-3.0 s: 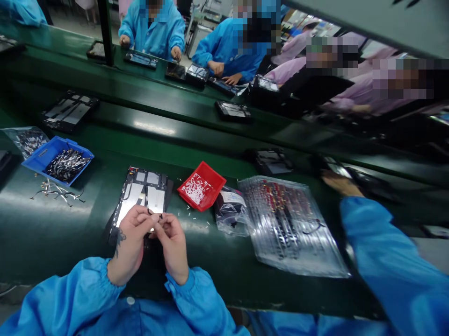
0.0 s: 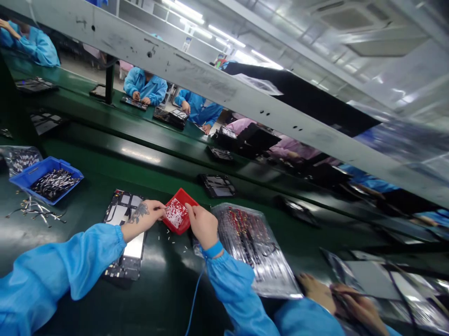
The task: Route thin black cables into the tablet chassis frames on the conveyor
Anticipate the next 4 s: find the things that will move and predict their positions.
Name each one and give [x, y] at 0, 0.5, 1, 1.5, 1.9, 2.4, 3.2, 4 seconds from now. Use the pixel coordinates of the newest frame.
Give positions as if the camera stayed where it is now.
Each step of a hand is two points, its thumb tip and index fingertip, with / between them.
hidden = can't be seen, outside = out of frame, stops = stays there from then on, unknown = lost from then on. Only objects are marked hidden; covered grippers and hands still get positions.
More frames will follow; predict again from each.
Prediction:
thin black cable: [166, 206] [145, 194] [114, 208] [113, 211] [111, 214] [107, 213] [115, 212] [116, 210]
left hand: [165, 211]/[169, 212] [147, 197]/[149, 195] [110, 208]/[109, 214] [98, 210]/[101, 204] [102, 219]/[106, 208] [103, 220]/[105, 215] [103, 220]/[115, 218] [104, 220]/[115, 220]
right hand: [189, 205]/[188, 214] [139, 205]/[139, 211] [114, 205]/[113, 214] [112, 215]/[116, 222] [112, 217]/[115, 225] [110, 211]/[109, 212] [117, 210]/[116, 211] [121, 206]/[123, 206]

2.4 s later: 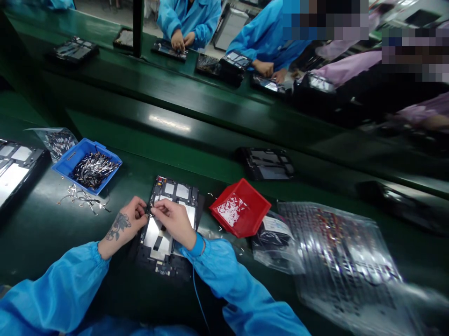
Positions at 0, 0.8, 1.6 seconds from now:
thin black cable: [150, 209] [158, 207] [159, 205]
left hand: [145, 215]/[147, 209] [146, 216]/[159, 214] [147, 217]/[159, 216]
right hand: [154, 208]/[152, 209] [160, 205]/[159, 206] [164, 200]/[167, 202]

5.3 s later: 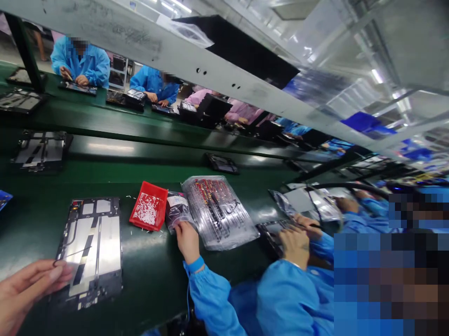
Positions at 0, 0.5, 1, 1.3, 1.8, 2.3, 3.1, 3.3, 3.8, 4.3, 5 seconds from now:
thin black cable: hidden [99, 240] [115, 235] [108, 238] [106, 228] [110, 231] [110, 239] [124, 226] [146, 208] [143, 205] [140, 201]
right hand: [177, 224]/[174, 226] [182, 223]/[179, 228] [134, 240]/[135, 247] [114, 243]/[117, 251] [112, 249]/[110, 254] [114, 245]/[109, 248] [114, 239]/[113, 237] [136, 207]/[128, 216] [145, 200]/[149, 208] [147, 209]/[140, 208] [145, 193]/[148, 204]

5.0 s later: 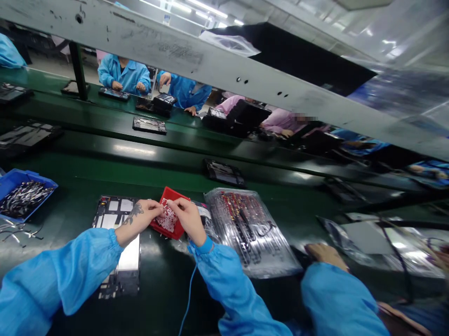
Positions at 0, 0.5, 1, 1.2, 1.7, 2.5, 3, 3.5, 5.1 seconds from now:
thin black cable: [163, 206] [165, 210] [143, 201] [134, 205] [101, 244] [95, 229] [94, 227] [103, 222] hidden
left hand: [166, 209]/[167, 215] [165, 215]/[166, 218] [145, 202]/[147, 205] [124, 206]/[127, 199] [89, 254]/[92, 256] [90, 234]/[88, 232] [90, 235]/[89, 234] [90, 236]/[104, 232] unknown
right hand: [168, 200]/[170, 211] [170, 209]/[168, 212] [139, 213]/[139, 220] [126, 210]/[129, 220] [99, 245]/[108, 252] [101, 231]/[104, 237] [96, 223]/[97, 223] [104, 220]/[104, 221] [205, 248]/[203, 248]

